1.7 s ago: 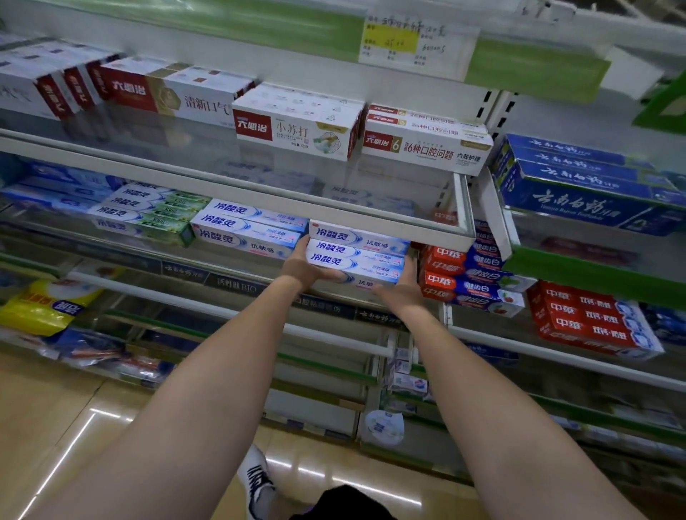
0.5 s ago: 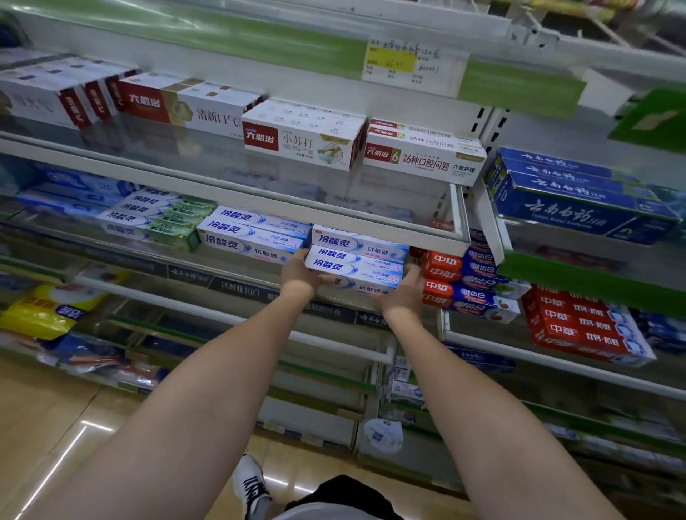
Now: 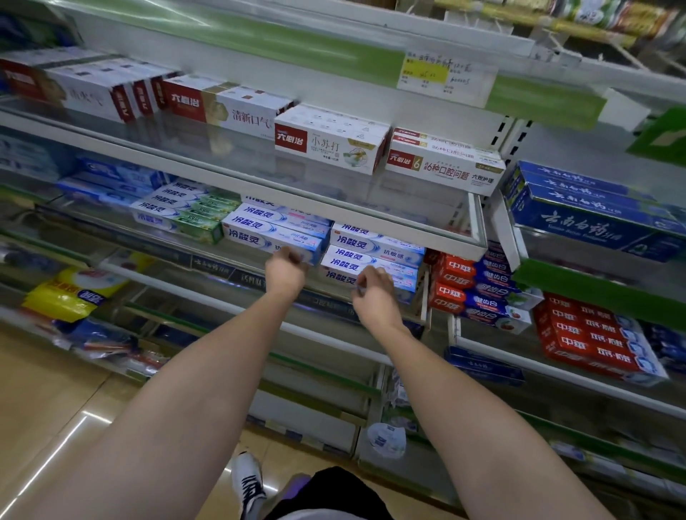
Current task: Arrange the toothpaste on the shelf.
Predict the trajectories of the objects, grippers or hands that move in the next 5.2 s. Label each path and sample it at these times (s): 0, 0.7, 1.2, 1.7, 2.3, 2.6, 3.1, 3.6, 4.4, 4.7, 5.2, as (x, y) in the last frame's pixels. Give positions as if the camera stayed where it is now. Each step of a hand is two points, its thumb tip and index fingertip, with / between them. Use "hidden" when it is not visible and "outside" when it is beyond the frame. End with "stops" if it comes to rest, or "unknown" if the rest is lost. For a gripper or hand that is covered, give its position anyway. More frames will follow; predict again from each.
left hand: (300, 267)/(302, 265) (258, 240)/(253, 240) (241, 231)/(237, 236) (233, 229)/(236, 238) (233, 237)/(238, 213) (231, 243)/(238, 213) (233, 246)/(241, 213) (232, 252)/(239, 213) (216, 242)/(235, 223) (186, 220)/(197, 208) (152, 219)/(168, 195)
right hand: (359, 290)/(360, 285) (272, 235)/(274, 234) (268, 238)/(274, 228) (265, 240)/(279, 228) (265, 263)/(282, 226) (264, 256)/(283, 227) (262, 253)/(285, 228) (262, 253)/(282, 226) (257, 256)/(261, 221) (205, 244)/(217, 217) (166, 224)/(190, 203)

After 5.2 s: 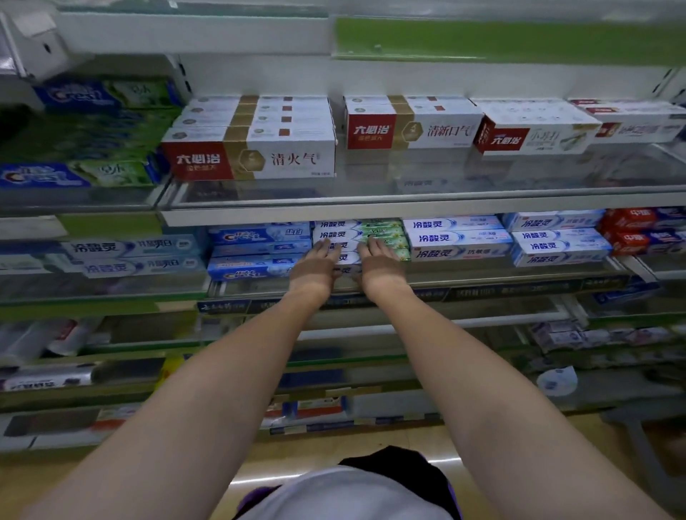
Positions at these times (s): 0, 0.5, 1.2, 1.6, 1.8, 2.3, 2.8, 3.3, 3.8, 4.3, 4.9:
left hand: (340, 271)/(337, 240) (325, 273)/(338, 239) (342, 266)/(339, 240) (302, 271)/(303, 246) (267, 272)/(262, 250) (249, 273)/(250, 249) (254, 267)/(249, 252) (249, 276)/(250, 254) (258, 285)/(261, 263) (257, 290)/(262, 269) (256, 291)/(259, 280)
right hand: (353, 270)/(361, 239) (353, 264)/(360, 242) (365, 268)/(361, 239) (332, 271)/(356, 243) (298, 273)/(311, 246) (309, 276)/(286, 246) (298, 265)/(291, 247) (308, 270)/(286, 242) (294, 294)/(282, 285) (299, 295)/(286, 267) (298, 295)/(287, 269)

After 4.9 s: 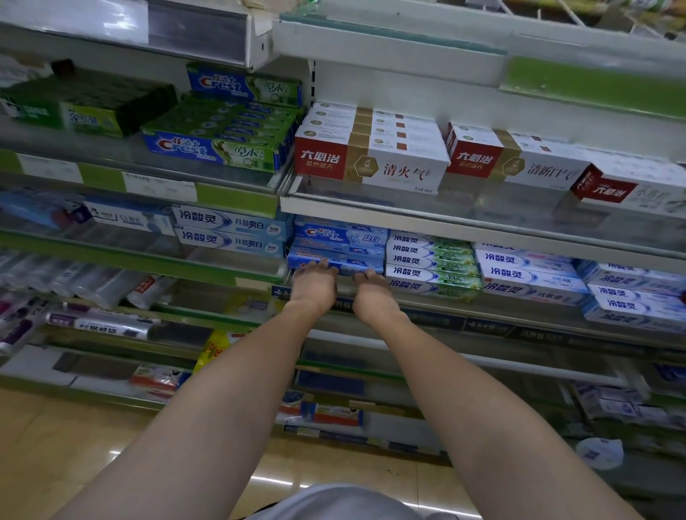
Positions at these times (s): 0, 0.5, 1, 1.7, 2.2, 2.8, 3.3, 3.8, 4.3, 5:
left hand: (327, 286)/(330, 278) (329, 288)/(329, 285) (357, 301)/(355, 297) (563, 360)/(552, 364) outside outside outside outside outside outside
right hand: (365, 299)/(357, 272) (362, 299)/(360, 302) (399, 321)/(391, 305) (611, 392)/(601, 378) outside outside outside outside outside outside

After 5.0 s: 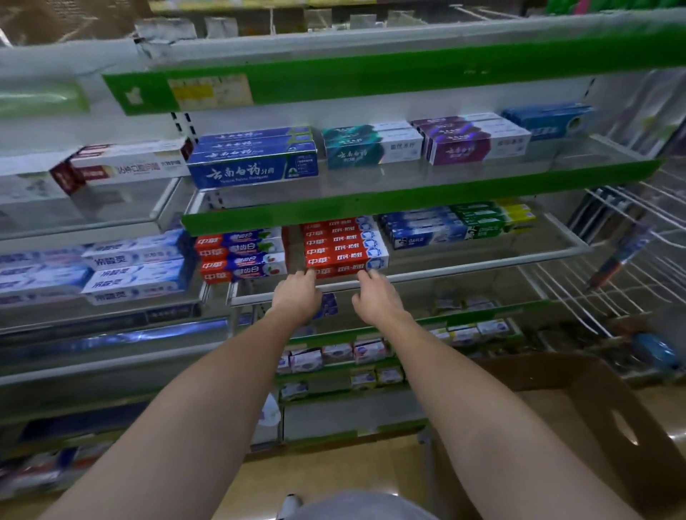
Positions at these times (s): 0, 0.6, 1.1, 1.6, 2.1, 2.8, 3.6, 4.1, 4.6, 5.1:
left hand: (316, 285)/(313, 277) (332, 266)/(327, 244) (335, 250)/(309, 241) (327, 243)/(310, 242) (326, 245)/(310, 242) (322, 244)/(309, 244) (354, 246)/(346, 233) (406, 247)/(404, 231) (404, 249)/(409, 229) (392, 248)/(406, 231)
right hand: (355, 292)/(357, 274) (370, 273)/(378, 270) (365, 250)/(376, 238) (363, 243)/(380, 231) (365, 245)/(377, 232) (364, 243)/(378, 230) (383, 241)/(391, 236) (420, 253)/(435, 234) (413, 257)/(431, 229) (420, 256)/(438, 238)

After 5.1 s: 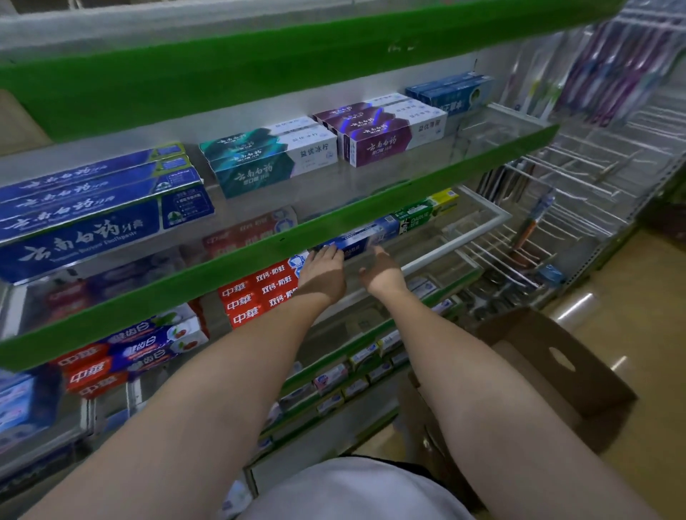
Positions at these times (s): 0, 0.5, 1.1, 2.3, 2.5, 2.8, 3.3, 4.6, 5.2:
left hand: (331, 270)/(340, 245) (375, 297)/(385, 293) (422, 339)/(429, 333) (437, 310)/(432, 293) (438, 285)/(433, 272) (440, 264)/(436, 257) (439, 240)/(422, 208) (440, 241)/(420, 209) (433, 242)/(417, 210)
right hand: (363, 270)/(376, 243) (405, 300)/(419, 287) (460, 356)/(473, 346) (476, 300)/(477, 281) (478, 280)/(481, 261) (467, 261)/(467, 245) (454, 238)/(446, 208) (455, 231)/(444, 198) (460, 232)/(442, 199)

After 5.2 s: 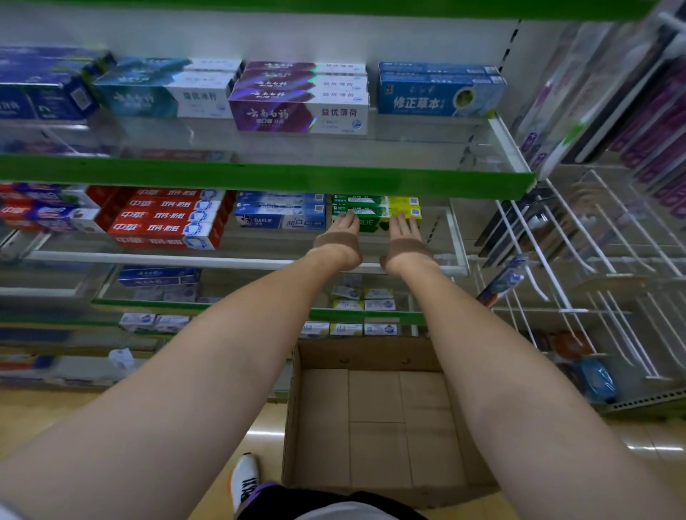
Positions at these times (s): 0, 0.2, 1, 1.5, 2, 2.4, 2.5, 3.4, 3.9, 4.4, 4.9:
left hand: (346, 253)/(355, 212) (339, 249)/(356, 214) (362, 287)/(365, 290) (354, 353)/(364, 349) (357, 324)/(363, 321) (368, 286)/(378, 284) (368, 268)/(376, 266) (267, 120)/(266, 84) (262, 117)/(263, 82) (228, 123)/(231, 114) (256, 109)/(268, 69)
right hand: (392, 259)/(396, 214) (399, 267)/(396, 228) (385, 313)/(402, 300) (365, 412)/(382, 401) (379, 373)/(396, 361) (400, 310)/(419, 299) (407, 283)/(427, 272) (301, 116)/(333, 93) (305, 118)/(352, 91) (306, 114)/(343, 91) (324, 118)/(357, 95)

